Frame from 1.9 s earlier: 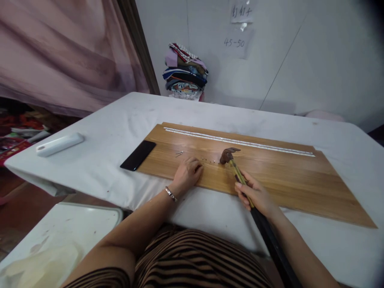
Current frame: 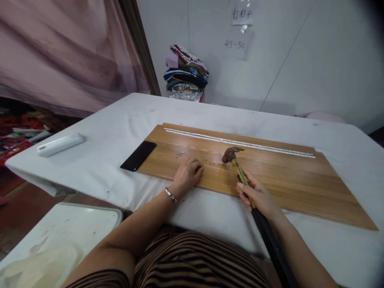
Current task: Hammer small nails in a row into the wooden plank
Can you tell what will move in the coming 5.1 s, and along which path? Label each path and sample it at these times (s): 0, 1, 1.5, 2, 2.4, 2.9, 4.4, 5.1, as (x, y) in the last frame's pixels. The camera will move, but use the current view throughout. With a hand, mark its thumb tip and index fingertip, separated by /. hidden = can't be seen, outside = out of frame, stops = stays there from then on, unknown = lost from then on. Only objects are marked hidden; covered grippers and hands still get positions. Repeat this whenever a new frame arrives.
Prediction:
left hand: (202, 168)/(202, 170) (202, 168)/(202, 170) (202, 168)/(202, 171) (202, 168)/(202, 171) (202, 168)/(202, 171) (202, 168)/(202, 172) (182, 154)/(182, 156) (196, 158)/(199, 156)

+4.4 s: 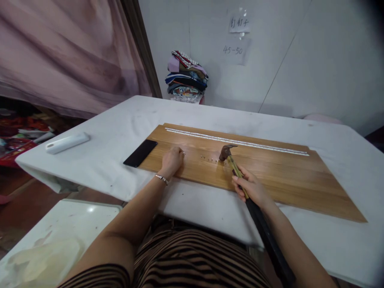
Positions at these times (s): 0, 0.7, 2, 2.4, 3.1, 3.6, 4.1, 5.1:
left hand: (182, 152)/(182, 154) (195, 155)/(198, 154) (187, 155)/(188, 157) (188, 155)/(190, 156) (189, 154)/(190, 153) (188, 155)/(190, 155) (188, 155)/(190, 154) (189, 154)/(188, 155)
right hand: (232, 177)/(229, 165) (232, 178)/(230, 165) (232, 179)/(230, 166) (233, 178)/(232, 166) (233, 179)/(231, 166) (232, 179)/(230, 165) (233, 178)/(230, 170) (231, 178)/(233, 177)

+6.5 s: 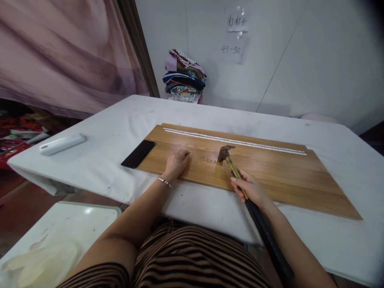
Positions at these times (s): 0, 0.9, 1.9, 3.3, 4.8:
left hand: (188, 156)/(190, 154) (188, 156)/(190, 155) (188, 155)/(189, 154) (213, 178)/(212, 180) (212, 178)/(211, 181)
right hand: (230, 178)/(233, 178) (231, 178)/(234, 178) (232, 178)/(232, 174) (231, 179)/(232, 179) (231, 181)/(229, 171)

